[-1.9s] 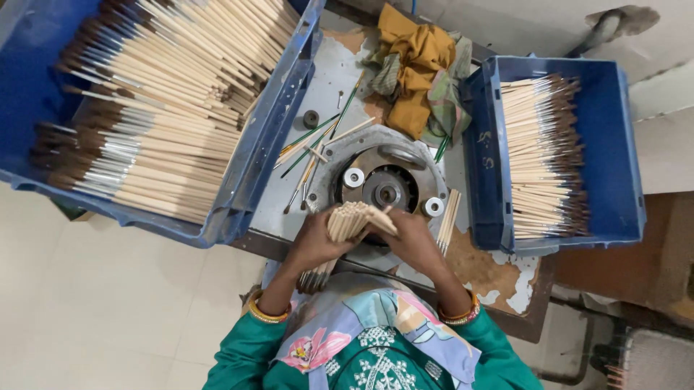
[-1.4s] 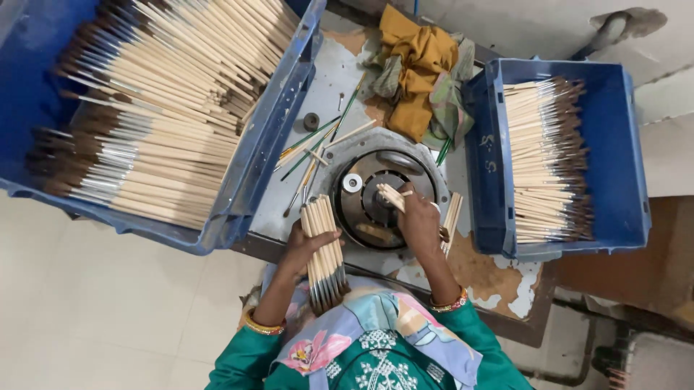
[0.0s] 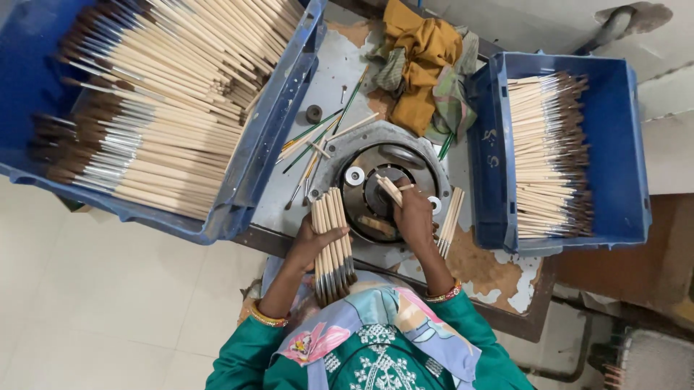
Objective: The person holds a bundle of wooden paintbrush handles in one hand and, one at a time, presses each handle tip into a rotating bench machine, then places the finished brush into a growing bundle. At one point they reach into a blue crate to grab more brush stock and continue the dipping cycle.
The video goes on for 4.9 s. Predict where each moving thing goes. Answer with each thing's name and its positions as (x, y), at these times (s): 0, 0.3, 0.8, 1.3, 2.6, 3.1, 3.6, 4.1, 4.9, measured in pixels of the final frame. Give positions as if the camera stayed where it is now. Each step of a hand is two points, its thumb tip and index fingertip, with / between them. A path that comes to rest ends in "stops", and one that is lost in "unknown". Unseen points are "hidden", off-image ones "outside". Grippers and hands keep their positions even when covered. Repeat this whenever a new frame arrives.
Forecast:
small bundle of wooden paintbrushes: (399, 198) (383, 224) (404, 204) (397, 214) (403, 219) (402, 195) (375, 225) (405, 198) (420, 210)
left hand: (346, 229)/(341, 217) (358, 238)/(354, 208) (341, 227)/(339, 224) (354, 237)/(348, 221) (358, 237)/(352, 213) (336, 223)/(335, 211) (357, 240)/(352, 210) (341, 231)/(338, 223) (352, 230)/(347, 213)
right hand: (398, 198)/(399, 187) (379, 238)/(384, 225) (403, 204)/(404, 186) (393, 202)/(403, 196) (379, 230)/(382, 215) (398, 197)/(403, 187) (375, 224)/(382, 206) (403, 209)/(404, 190) (393, 222)/(397, 207)

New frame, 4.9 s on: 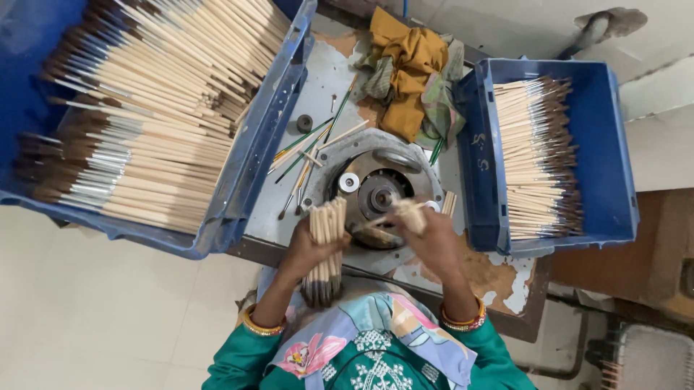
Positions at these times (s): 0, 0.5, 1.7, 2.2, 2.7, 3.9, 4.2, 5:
large bundle of wooden paintbrushes: (325, 247) (316, 251) (324, 252) (327, 248) (324, 252) (337, 266) (324, 241) (313, 251)
small bundle of wooden paintbrushes: (413, 217) (393, 203) (393, 204) (392, 227) (397, 203) (403, 236) (411, 227) (522, 209)
left hand: (346, 239)/(340, 222) (324, 230)/(324, 226) (336, 236)/(335, 233) (349, 247)/(344, 226) (337, 234)/(333, 225) (356, 266)/(351, 239) (344, 234)/(339, 223) (323, 233)/(318, 220)
right hand: (386, 230)/(390, 214) (390, 205)/(394, 192) (388, 205)/(396, 189) (371, 239)/(378, 229) (395, 208)/(399, 189) (378, 223)/(382, 222) (392, 214)/(394, 208) (540, 209)/(542, 197)

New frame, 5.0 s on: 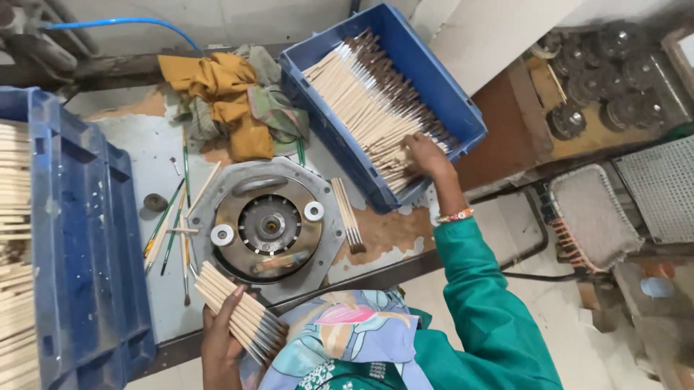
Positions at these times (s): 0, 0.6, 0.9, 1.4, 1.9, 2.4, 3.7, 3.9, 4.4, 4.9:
small bundle of wooden paintbrushes: hidden (280, 273) (292, 224) (271, 224) (262, 271) (273, 227) (274, 232) (270, 224) (275, 231) (269, 233)
left hand: (238, 293)/(231, 282) (264, 305)/(255, 287) (227, 301)/(231, 293) (236, 296)/(238, 289) (256, 307)/(242, 284) (231, 292)/(230, 286) (231, 306)/(232, 298) (240, 314)/(236, 302) (242, 296)/(237, 289) (240, 305)/(239, 298)
right hand: (409, 152)/(404, 142) (283, 263)/(284, 263) (303, 218)/(300, 220) (264, 227)/(271, 224) (269, 277)/(268, 272) (269, 228)/(266, 222) (276, 233)/(269, 223) (267, 232)/(261, 225) (285, 231)/(273, 221) (275, 234)/(266, 225)

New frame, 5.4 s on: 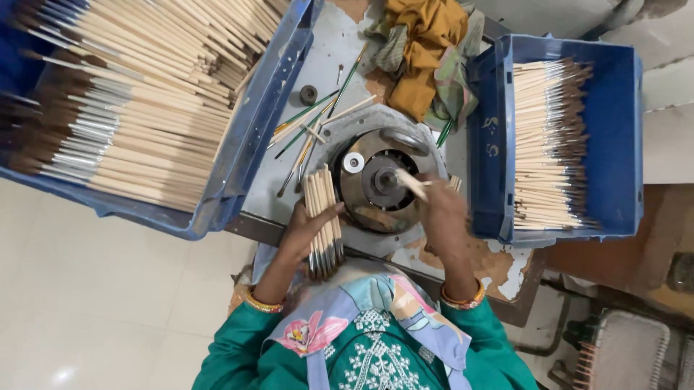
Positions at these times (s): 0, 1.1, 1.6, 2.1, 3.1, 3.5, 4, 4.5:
large bundle of wooden paintbrushes: (323, 222) (326, 216) (324, 226) (326, 222) (338, 227) stops
small bundle of wooden paintbrushes: (415, 186) (411, 180) (394, 181) (422, 207) (381, 220) (398, 184) (410, 186) (399, 187)
left hand: (341, 216)/(338, 210) (347, 211)/(343, 206) (334, 216)/(332, 207) (347, 223)/(345, 211) (354, 237)/(353, 215) (345, 221)/(343, 214) (350, 229)/(348, 213) (347, 222)/(346, 213)
right hand: (414, 195)/(414, 184) (415, 189)/(415, 176) (395, 185)/(399, 175) (398, 209)/(398, 198) (383, 225)/(385, 209) (404, 191)/(403, 178) (397, 189)/(403, 177) (405, 191)/(405, 176)

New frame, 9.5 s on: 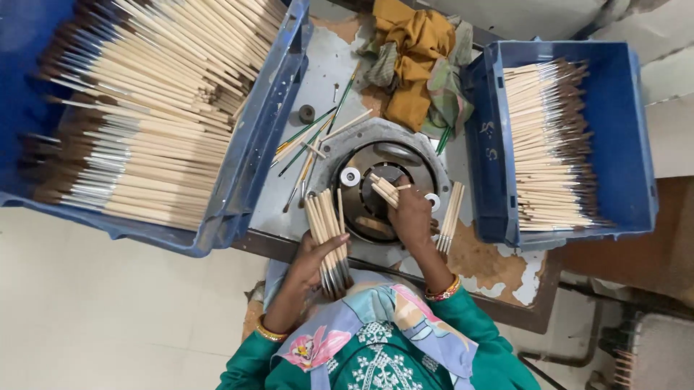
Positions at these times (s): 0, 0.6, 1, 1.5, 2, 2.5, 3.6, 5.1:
large bundle of wooden paintbrushes: (329, 244) (333, 235) (328, 236) (340, 235) (329, 243) (328, 246) (329, 235) (328, 233)
small bundle of wooden paintbrushes: (394, 197) (409, 194) (393, 194) (379, 233) (398, 198) (406, 203) (403, 193) hidden
left hand: (341, 238)/(341, 231) (347, 230)/(342, 220) (341, 227)/(337, 217) (351, 243)/(351, 223) (340, 230)/(338, 220) (345, 238)/(344, 228) (345, 236)/(341, 218) (340, 236)/(343, 231)
right hand: (392, 197)/(398, 185) (406, 198)/(411, 187) (391, 197)/(396, 184) (373, 235)/(377, 220) (397, 200)/(401, 184) (386, 200)/(394, 187) (406, 195)/(409, 181) (394, 192)/(399, 189)

